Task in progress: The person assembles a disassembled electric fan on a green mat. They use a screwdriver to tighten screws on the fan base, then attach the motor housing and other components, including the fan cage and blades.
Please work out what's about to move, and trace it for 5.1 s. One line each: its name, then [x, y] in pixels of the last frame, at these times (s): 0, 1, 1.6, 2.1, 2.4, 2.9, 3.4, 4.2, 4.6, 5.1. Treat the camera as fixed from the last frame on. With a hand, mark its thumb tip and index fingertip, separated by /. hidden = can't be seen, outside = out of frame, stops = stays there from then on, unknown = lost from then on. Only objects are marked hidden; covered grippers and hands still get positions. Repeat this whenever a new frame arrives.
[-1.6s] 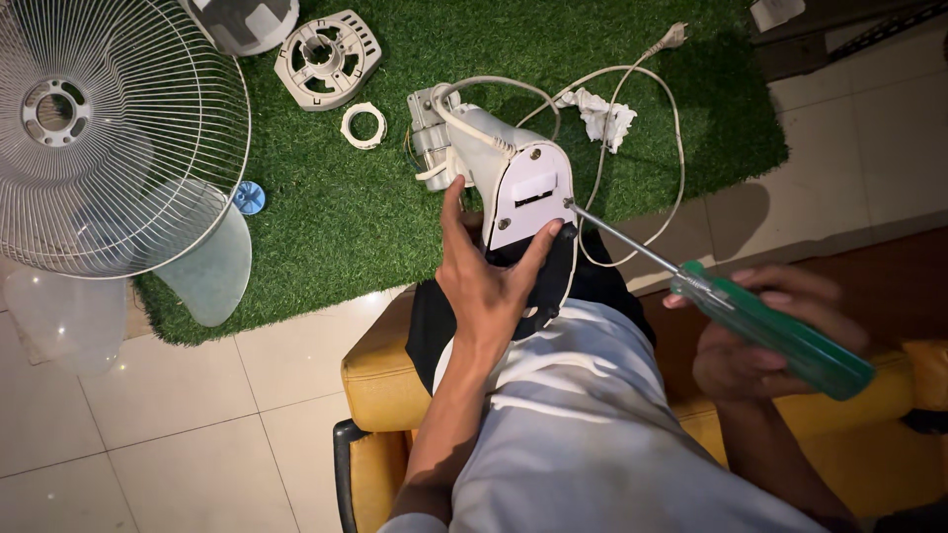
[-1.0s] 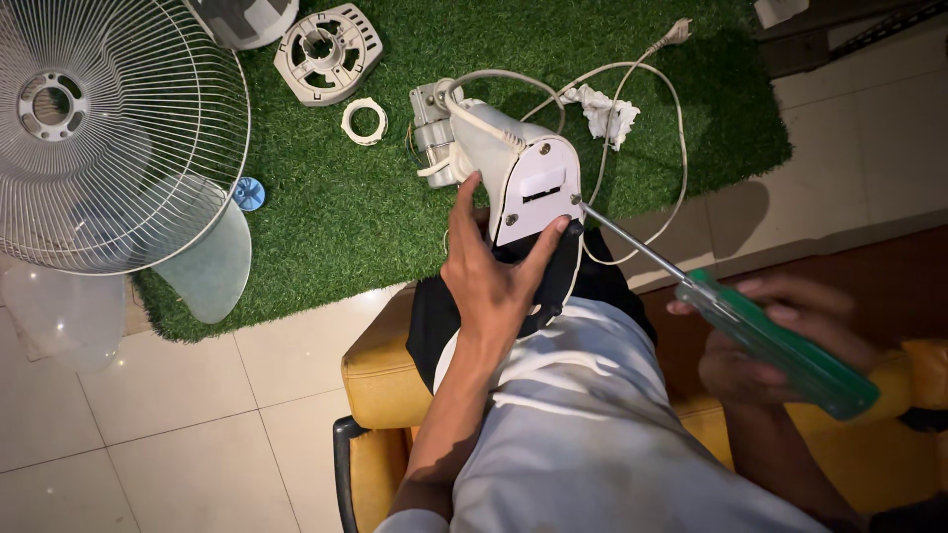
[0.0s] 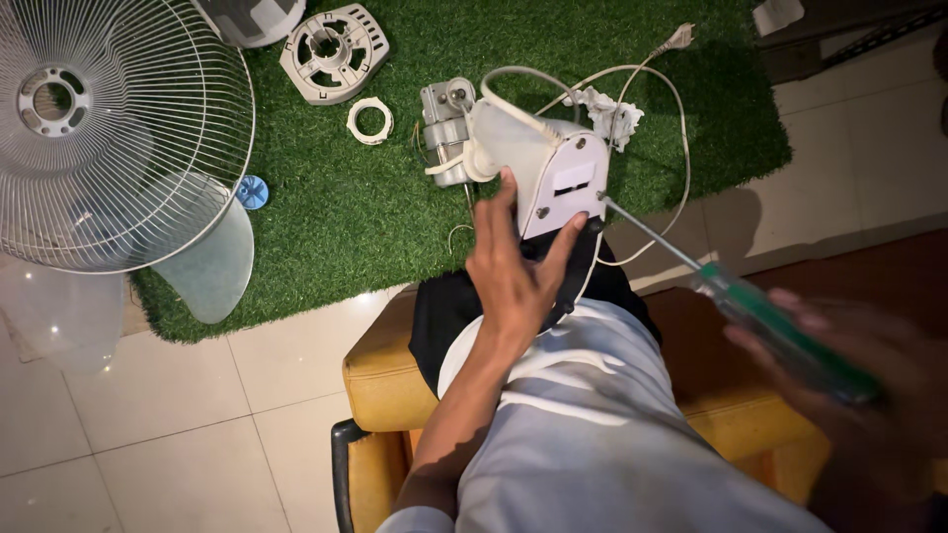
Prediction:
green-handled screwdriver: [736, 296] [750, 269] [738, 262] [736, 265] [736, 268] [740, 260] [736, 253] [760, 228] [773, 223] [759, 228]
white fan stand with motor and cord: [533, 167] [539, 160] [542, 157] [544, 156] [539, 156] [543, 152] [543, 159] [549, 153] stops
left hand: [578, 215]/[509, 172] [586, 209]/[518, 169] [586, 214]/[522, 165] [588, 213]/[526, 168] [587, 211]/[521, 167] [591, 205]/[520, 163] [591, 210]/[512, 141] [599, 207]/[522, 138] [600, 207]/[527, 139] [603, 209]/[530, 141]
right hand: [757, 349]/[825, 321] [792, 315]/[824, 277] [801, 326]/[771, 276] [805, 330]/[808, 283] [774, 306]/[767, 303] [788, 286]/[803, 233] [800, 307]/[831, 279] [803, 262]/[827, 227] [805, 270]/[859, 225] [805, 272]/[812, 234]

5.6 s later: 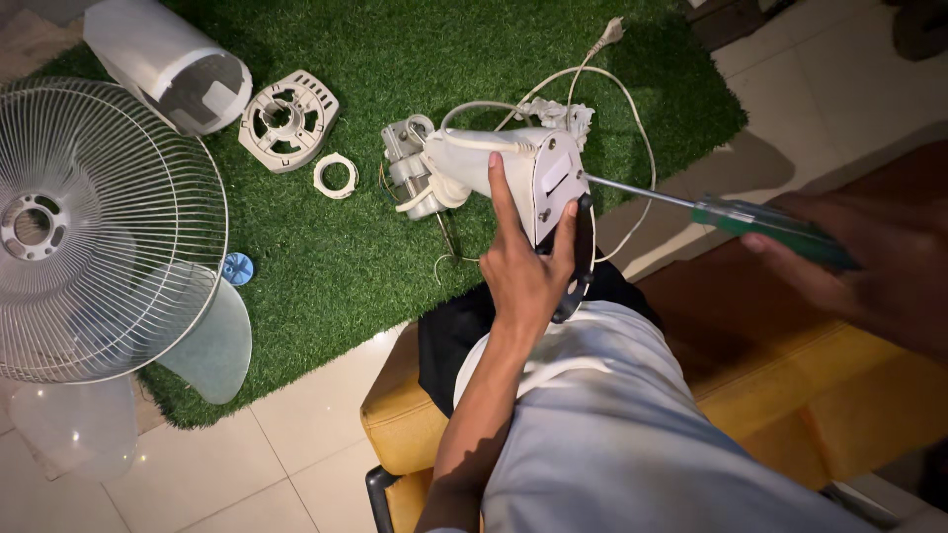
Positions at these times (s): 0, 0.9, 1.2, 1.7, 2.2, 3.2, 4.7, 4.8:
green-handled screwdriver: [721, 216] [780, 241] [729, 236] [729, 227] [726, 231] [731, 217] [718, 221] [720, 218]
white fan stand with motor and cord: [511, 172] [523, 167] [519, 162] [525, 158] [529, 160] [525, 158] [518, 157] [517, 156]
left hand: [570, 208]/[486, 162] [584, 197]/[504, 140] [577, 190]/[502, 136] [575, 191]/[508, 139] [579, 189]/[512, 136] [583, 192]/[518, 141] [576, 188]/[501, 137] [574, 188]/[499, 139]
right hand: [757, 248]/[768, 214] [801, 242]/[799, 216] [773, 253]/[787, 221] [775, 244]/[781, 214] [744, 242]/[781, 213] [784, 245]/[829, 205] [755, 251]/[805, 218] [761, 252]/[810, 214]

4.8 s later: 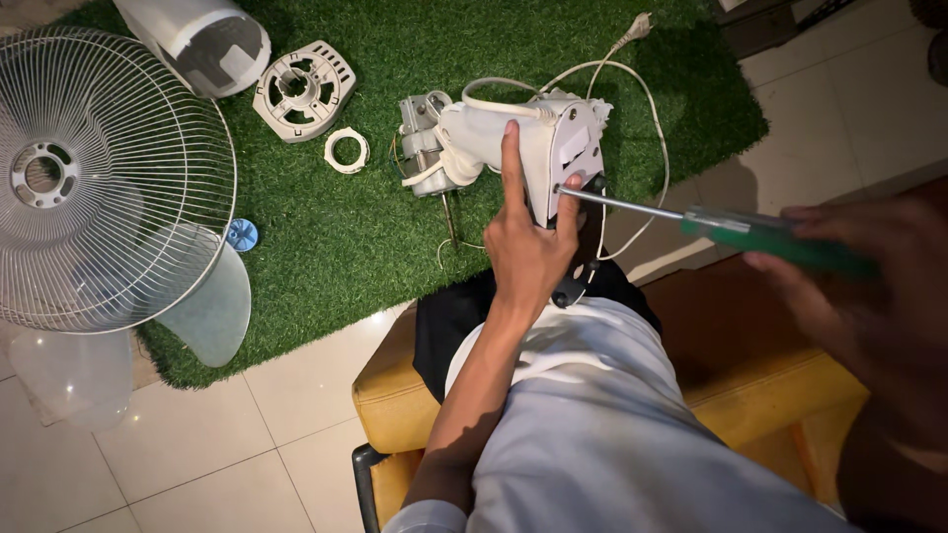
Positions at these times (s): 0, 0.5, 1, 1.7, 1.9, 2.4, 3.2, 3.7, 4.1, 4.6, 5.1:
green-handled screwdriver: [720, 227] [710, 240] [707, 234] [714, 247] [722, 254] [735, 242] [686, 267] [654, 260] [630, 257] [600, 175] [569, 162]
white fan stand with motor and cord: [521, 145] [527, 151] [525, 151] [532, 152] [539, 154] [558, 157] [468, 213] [443, 217] [433, 217] [417, 215] [443, 193]
left hand: [576, 183]/[505, 126] [582, 187]/[513, 129] [584, 189]/[517, 131] [596, 191]/[525, 132] [608, 197]/[535, 134] [615, 214]/[557, 139] [501, 228]/[404, 159] [488, 228]/[390, 161] [487, 233]/[391, 166] [472, 236]/[376, 180] [513, 242]/[423, 184]
right hand: [757, 264]/[811, 230] [801, 286]/[801, 246] [766, 287]/[773, 231] [770, 294]/[775, 247] [760, 290]/[760, 249] [782, 262]/[775, 246] [612, 249]/[629, 215] [548, 241]/[567, 207] [512, 237]/[529, 202] [568, 221]/[586, 230] [536, 232]/[555, 216]

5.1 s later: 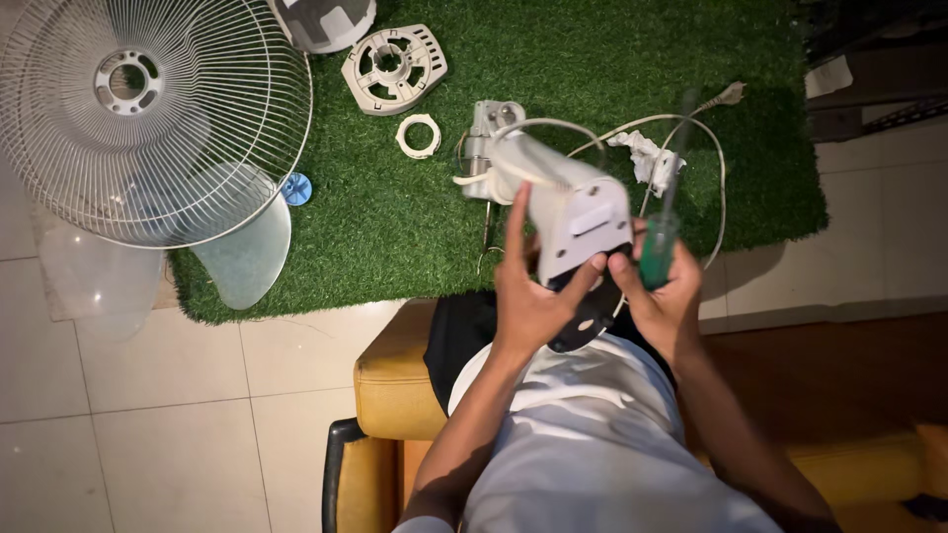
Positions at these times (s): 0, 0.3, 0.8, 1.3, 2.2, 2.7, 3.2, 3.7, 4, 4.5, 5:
green-handled screwdriver: [668, 204] [719, 199] [790, 124] [786, 124] [742, 173] [716, 154] [494, 227] [432, 241] [404, 182] stops
white fan stand with motor and cord: [560, 200] [590, 201] [631, 157] [658, 173] [659, 187] [659, 182] [651, 179] [651, 179] [651, 179] [654, 187] [662, 179]
left hand: [599, 265]/[528, 184] [553, 248]/[538, 209] [540, 220]/[474, 179] [518, 217]/[482, 175] [535, 223]/[493, 182] [542, 247]/[494, 183] [510, 251]/[502, 202] [441, 230]/[422, 213] [388, 203]/[365, 188] [309, 199]/[282, 184] [299, 204]/[293, 195]
right hand: [615, 260]/[633, 251] [592, 260]/[665, 208] [698, 171]/[758, 134] [736, 171]/[743, 148] [721, 177]/[708, 183] [722, 185]/[720, 187] [512, 250]/[522, 240] [480, 295]/[472, 266] [504, 280]/[497, 267] [649, 270]/[699, 246] [662, 282]/[680, 268]

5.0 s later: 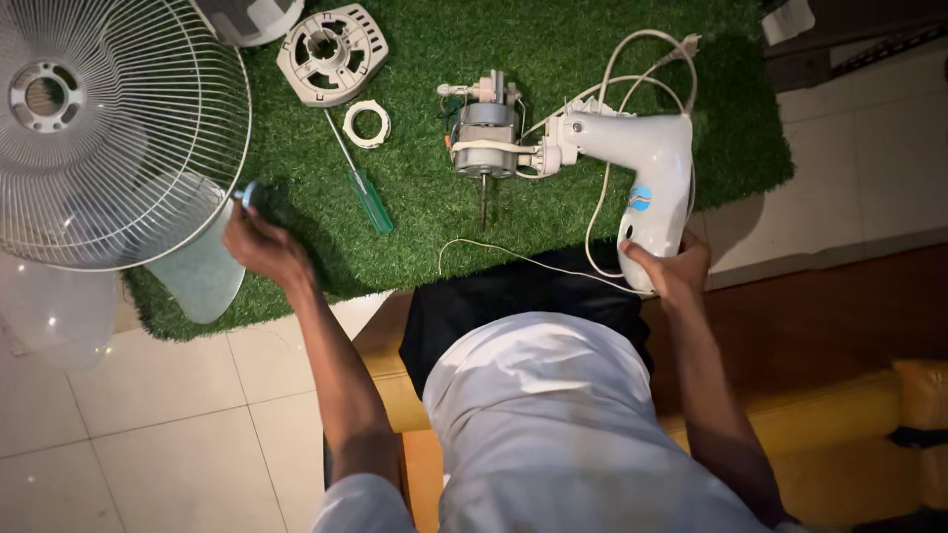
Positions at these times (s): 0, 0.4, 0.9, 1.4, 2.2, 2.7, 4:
white fan stand with motor and cord: [619, 142] [622, 141] [623, 136] [626, 140] [604, 95] [482, 127] [510, 145]
small round blue knob: [249, 195] [522, 243] [622, 223] [424, 162] [428, 187] [368, 228] [502, 111]
left hand: [245, 206]/[238, 198] [510, 249]/[516, 237] [609, 219]/[617, 216] [442, 141]/[426, 160] [485, 184]/[428, 174] [416, 209]/[330, 215] [567, 120]/[485, 70]
right hand: [627, 248]/[645, 232] [638, 242]/[656, 224] [635, 242]/[656, 220] [631, 240]/[656, 225] [629, 216]/[661, 172] [532, 220]/[534, 198] [526, 223]/[551, 159]

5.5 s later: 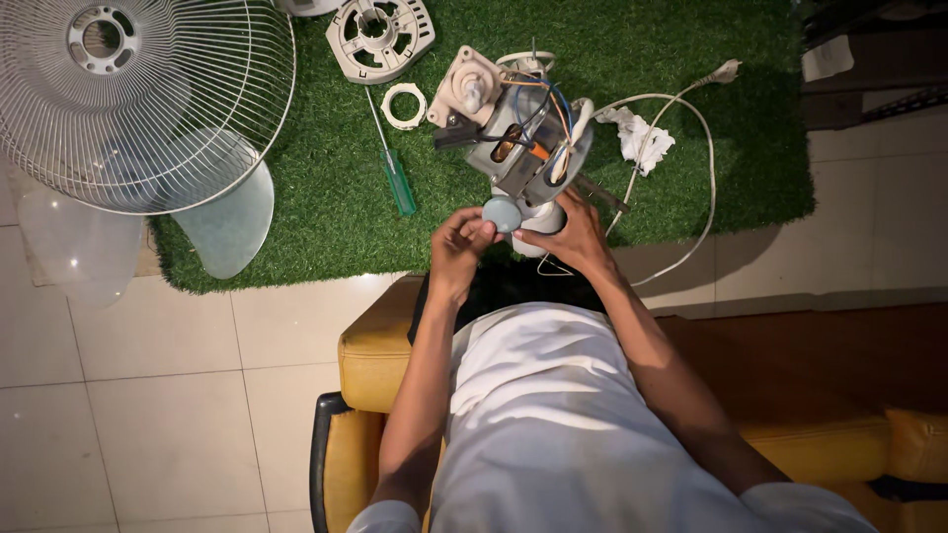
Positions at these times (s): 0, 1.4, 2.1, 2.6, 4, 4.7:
white fan stand with motor and cord: [530, 148] [528, 153] [526, 160] [526, 161] [527, 167] [523, 181]
left hand: [494, 223]/[492, 210] [508, 228]/[498, 200] [508, 215]/[502, 217] [526, 222]/[517, 215] [530, 225]/[511, 204] [514, 237]/[513, 206]
right hand: [517, 235]/[538, 191] [517, 238]/[538, 192] [524, 242]/[538, 194] [525, 239]/[540, 197] [535, 247]/[545, 208] [549, 221]/[552, 216]

